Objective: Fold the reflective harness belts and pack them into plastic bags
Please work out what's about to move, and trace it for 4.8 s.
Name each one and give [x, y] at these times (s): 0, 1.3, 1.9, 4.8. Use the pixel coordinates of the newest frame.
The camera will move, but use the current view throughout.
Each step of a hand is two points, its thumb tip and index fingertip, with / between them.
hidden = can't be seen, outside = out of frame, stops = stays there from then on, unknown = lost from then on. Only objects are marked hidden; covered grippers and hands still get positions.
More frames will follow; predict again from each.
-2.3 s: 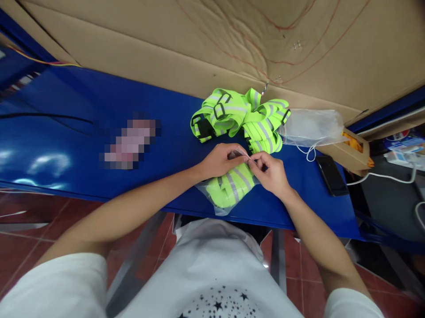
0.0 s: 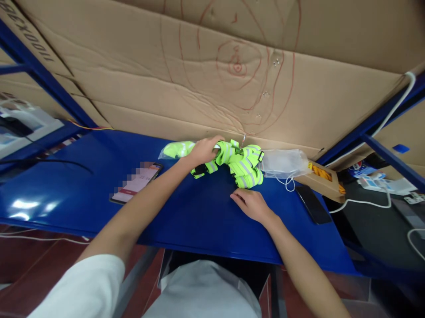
neon reflective harness belt: [212, 158] [213, 169] [213, 176] [219, 201]
left hand: [216, 151]/[225, 140] [227, 194]/[237, 181] [226, 189]/[229, 188] [22, 114]/[46, 118]
right hand: [232, 195]/[233, 199] [234, 190]/[232, 181] [225, 199]/[225, 181] [358, 187]/[359, 182]

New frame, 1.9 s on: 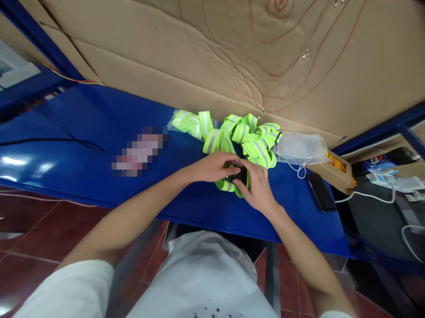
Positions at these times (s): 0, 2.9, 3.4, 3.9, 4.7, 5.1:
neon reflective harness belt: [224, 155] [233, 183] [238, 171] [233, 189] [227, 199] [224, 199]
left hand: [240, 170]/[243, 169] outside/[5, 45] outside/[29, 34] [137, 95]/[149, 98] [250, 171]/[245, 172] [248, 168]/[243, 171]
right hand: [237, 180]/[239, 162] [379, 183]/[382, 178] [373, 181]/[365, 179] unknown

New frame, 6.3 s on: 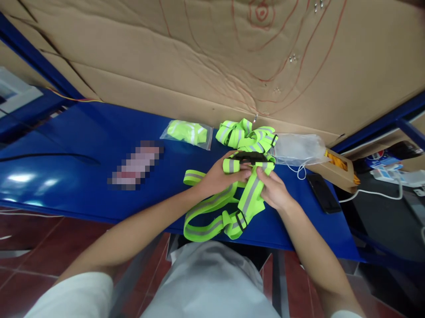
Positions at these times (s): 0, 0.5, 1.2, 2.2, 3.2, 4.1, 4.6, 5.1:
neon reflective harness belt: [234, 196] [230, 197] [228, 202] [233, 196] [232, 179] [238, 198] [238, 187] [241, 176]
left hand: [252, 175]/[248, 158] [248, 168]/[245, 164] [247, 181]/[249, 166] [249, 188]/[249, 181] [248, 190]/[249, 191] [250, 201]/[258, 193] [250, 204]/[259, 192] [248, 192]/[240, 189]
right hand: [256, 166]/[245, 167] [252, 166]/[240, 165] [230, 180]/[227, 156] [231, 166]/[230, 164] [242, 140]/[243, 151] [227, 177]/[225, 155] [248, 146]/[248, 152] [249, 139]/[240, 156]

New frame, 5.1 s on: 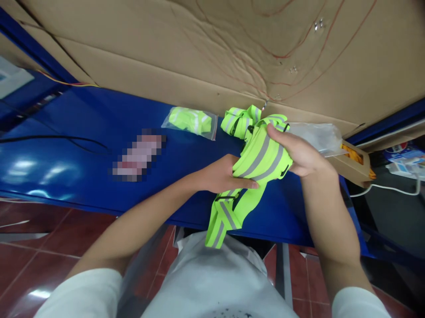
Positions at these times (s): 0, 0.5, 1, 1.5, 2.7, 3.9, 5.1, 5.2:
neon reflective harness belt: [251, 170] [240, 187] [246, 180] [249, 180] [252, 174] [287, 141] [244, 167] [244, 167]
left hand: [260, 187]/[250, 183] [259, 184]/[244, 181] [257, 179]/[260, 168] [259, 172]/[261, 165] [254, 191]/[265, 195] [243, 192]/[242, 185] [250, 173]/[263, 174] [250, 171]/[259, 175]
right hand: [263, 127]/[251, 147] [238, 177]/[236, 136] [237, 158]/[238, 120] [245, 157]/[250, 108] [259, 142]/[267, 117] [296, 125]/[301, 100] [246, 145]/[252, 105] [249, 144]/[252, 104]

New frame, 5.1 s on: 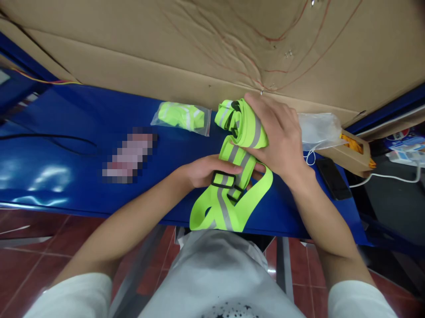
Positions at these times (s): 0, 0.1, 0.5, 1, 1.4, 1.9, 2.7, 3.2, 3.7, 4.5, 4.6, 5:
neon reflective harness belt: [238, 163] [237, 164] [239, 165] [247, 152] [247, 159] [253, 165] [238, 171] [243, 160] [254, 167] [259, 171] [257, 172] [246, 174]
left hand: [243, 170]/[258, 170] [243, 168]/[254, 171] [251, 177]/[267, 176] [254, 174]/[253, 165] [250, 183]/[251, 174] [258, 193]/[258, 179] [255, 177]/[253, 161] [253, 182]/[252, 175] [254, 193]/[253, 192] [252, 182]/[242, 149] [244, 171]/[237, 150] [244, 172]/[239, 153]
right hand: [240, 140]/[242, 95] [242, 138]/[242, 94] [248, 136]/[232, 109] [240, 141]/[245, 105] [243, 141]/[246, 135] [249, 127]/[242, 146] [227, 159]/[225, 138] [231, 147]/[233, 136] [254, 148]/[250, 155] [260, 163]/[254, 164] [252, 173]/[250, 160] [238, 192]/[240, 165]

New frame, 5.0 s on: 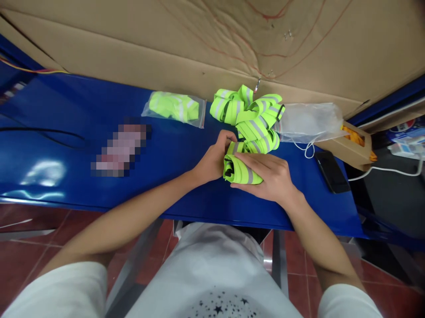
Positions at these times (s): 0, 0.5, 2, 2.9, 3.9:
neon reflective harness belt: [241, 167] [239, 167] [244, 161] [235, 153] [248, 166]
empty clear plastic bag: hidden hidden hidden [307, 122] [293, 106]
left hand: [239, 165]/[234, 146] [236, 164]/[225, 161] [238, 169]/[250, 152] [247, 152]/[245, 142] [252, 180]/[255, 158]
right hand: [232, 186]/[234, 157] [230, 183]/[232, 155] [253, 149]/[248, 139] [287, 131]/[289, 117] [285, 139]/[284, 135]

